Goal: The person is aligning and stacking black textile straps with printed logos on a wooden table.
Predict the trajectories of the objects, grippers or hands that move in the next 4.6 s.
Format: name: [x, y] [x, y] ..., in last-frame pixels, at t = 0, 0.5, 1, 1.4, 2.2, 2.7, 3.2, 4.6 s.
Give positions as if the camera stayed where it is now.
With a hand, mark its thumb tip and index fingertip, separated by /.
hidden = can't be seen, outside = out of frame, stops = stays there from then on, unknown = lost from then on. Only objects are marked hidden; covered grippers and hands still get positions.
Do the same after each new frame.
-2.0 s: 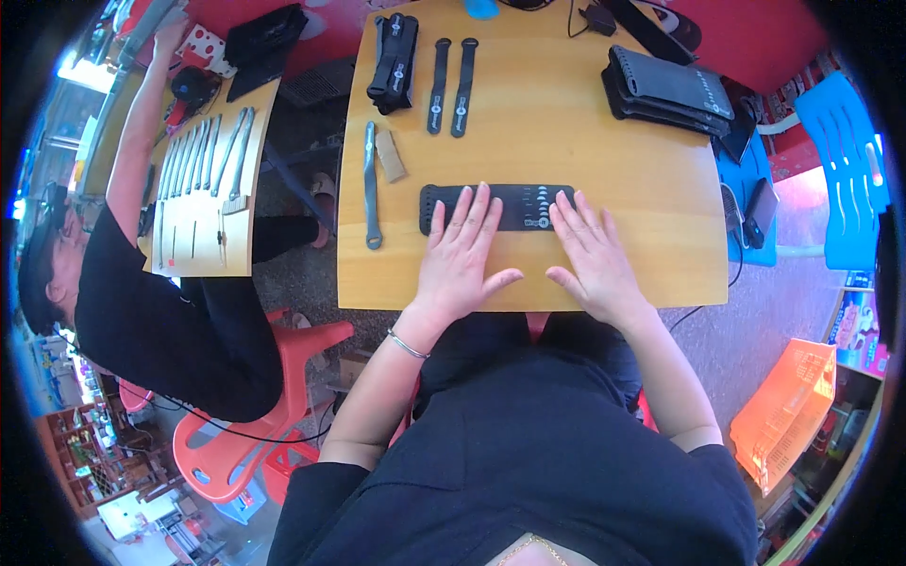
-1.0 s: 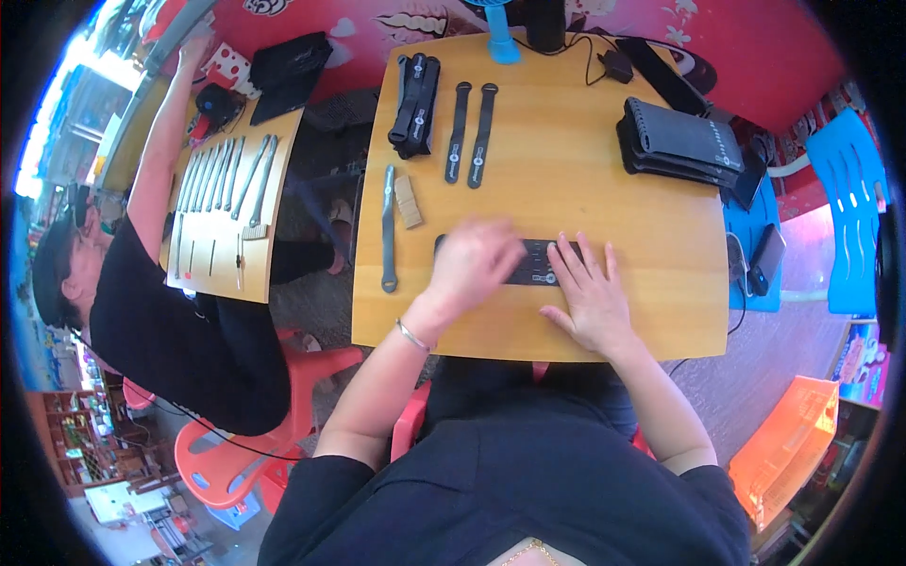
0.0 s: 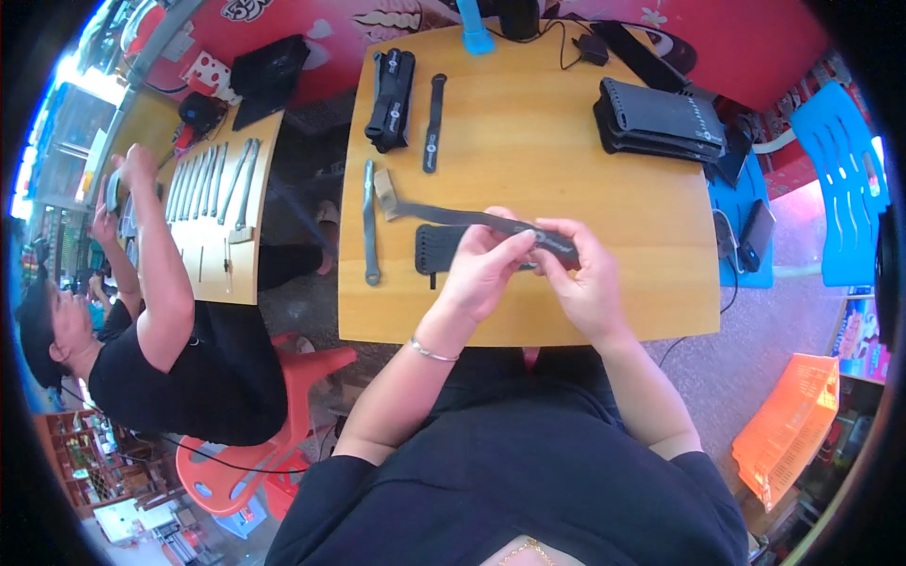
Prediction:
black strap with white logo: [481, 221] [443, 276] [486, 293] [492, 274] [491, 272] [492, 271] [492, 271] [480, 265]
left hand: [526, 229]/[519, 213] [494, 277]/[484, 265] [433, 294]/[438, 282] [423, 277]/[423, 268] [421, 271]/[420, 269] [421, 270]/[419, 270] [419, 270]/[418, 270] [410, 273]/[408, 272]
right hand: [541, 248]/[546, 217] [543, 284]/[536, 273] [578, 288]/[569, 280] [578, 273]/[573, 261] [574, 271]/[575, 264] [574, 273]/[575, 266] [574, 270]/[575, 263] [550, 286]/[537, 274]

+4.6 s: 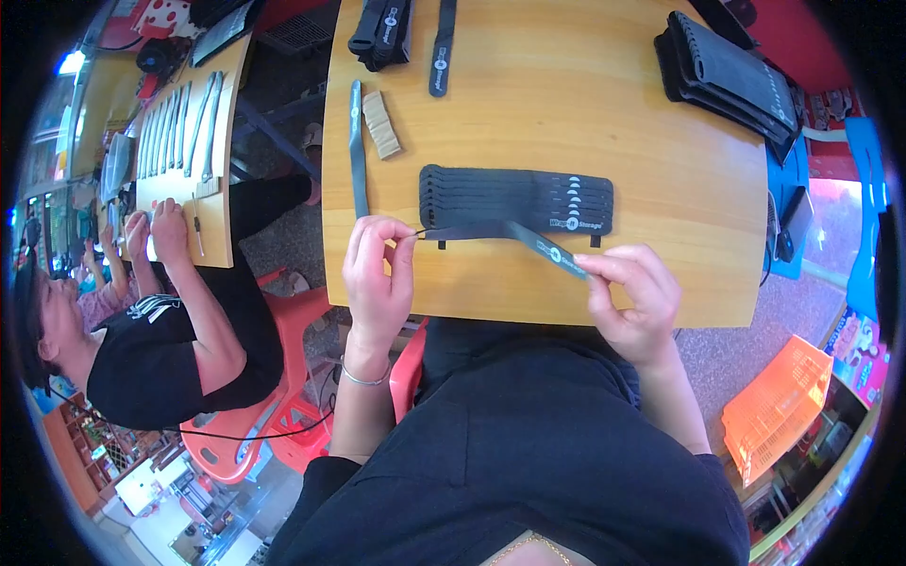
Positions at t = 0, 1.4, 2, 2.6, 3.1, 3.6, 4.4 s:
black strap with white logo: [507, 229] [552, 350] [563, 285] [519, 250] [518, 231] stops
left hand: [411, 231]/[409, 230] [502, 341]/[508, 342] [482, 242]/[487, 245] [430, 242]/[428, 236] [424, 223]/[421, 224] stops
right hand: [595, 266]/[584, 254] [557, 239]/[536, 205] [610, 307]/[595, 301] [622, 258]/[612, 249] [619, 242]/[620, 228] [616, 236]/[622, 223] [613, 236]/[622, 226]

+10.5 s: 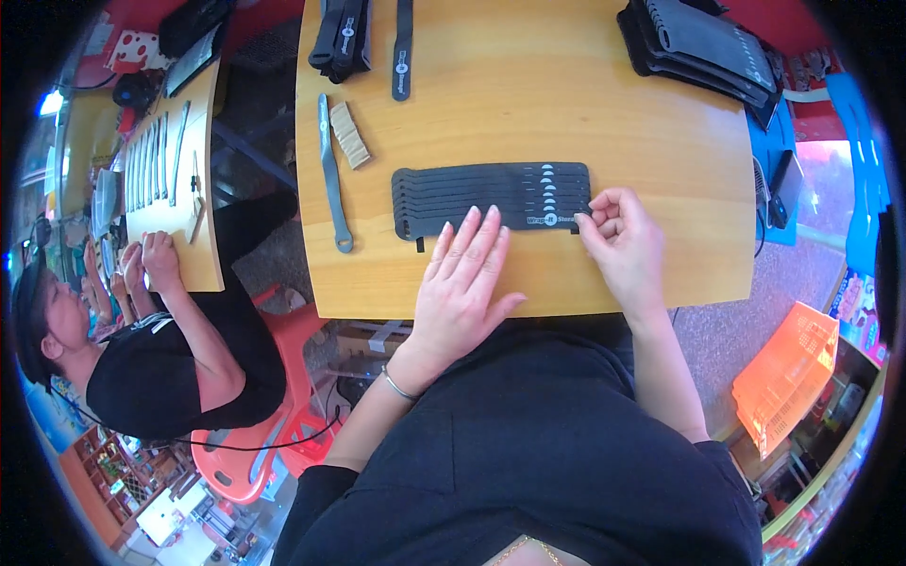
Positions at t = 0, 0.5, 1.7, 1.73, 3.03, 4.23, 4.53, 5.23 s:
left hand: [521, 292]/[507, 225] [540, 292]/[526, 221] [535, 284]/[527, 219] [536, 284]/[528, 219] [530, 273]/[493, 202] [510, 262]/[487, 200] [504, 260]/[489, 202] [502, 263]/[495, 214]
right hand: [585, 214]/[600, 205] [584, 213]/[598, 203] [588, 213]/[599, 202] [589, 212]/[600, 199] [540, 255]/[549, 196] [596, 228]/[615, 188] [597, 231]/[620, 194] [592, 232]/[611, 190]

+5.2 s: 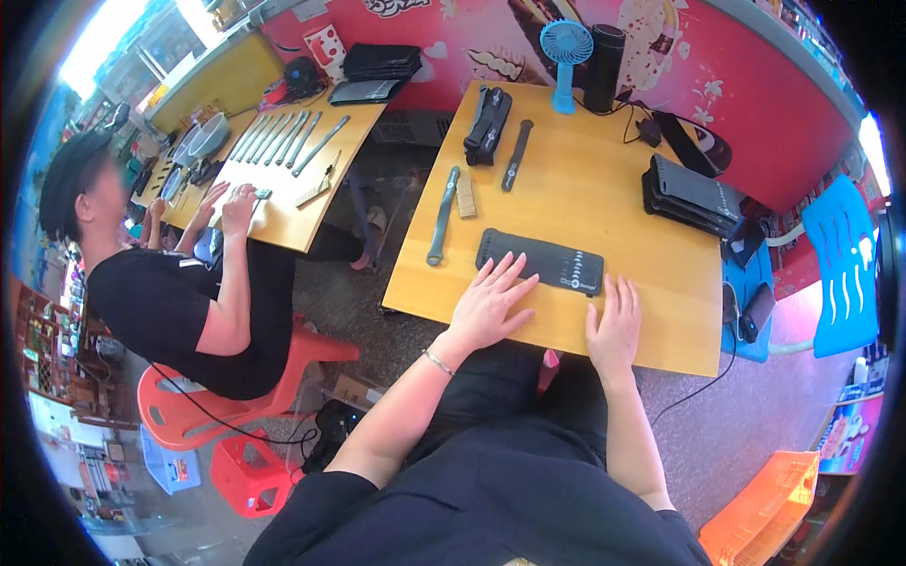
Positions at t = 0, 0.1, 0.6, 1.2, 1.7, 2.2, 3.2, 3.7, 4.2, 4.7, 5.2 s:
black strap with white logo: [517, 154] [517, 154] [517, 154] [540, 158] [507, 272] [530, 296] [538, 283] stops
left hand: [534, 308]/[540, 272] [533, 309]/[539, 273] [526, 213]/[521, 203] [545, 175]/[539, 164] [545, 279]/[538, 269] [482, 279]/[487, 273] [474, 271]/[476, 266] [473, 269]/[476, 261] [473, 271]/[477, 262] [471, 270]/[474, 259] [472, 270]/[472, 253]
right hand: [599, 306]/[616, 275] [597, 306]/[614, 275] [599, 309]/[615, 275] [605, 315]/[617, 288] [570, 295]/[571, 282] [585, 318]/[586, 315] [608, 305]/[609, 296] stops

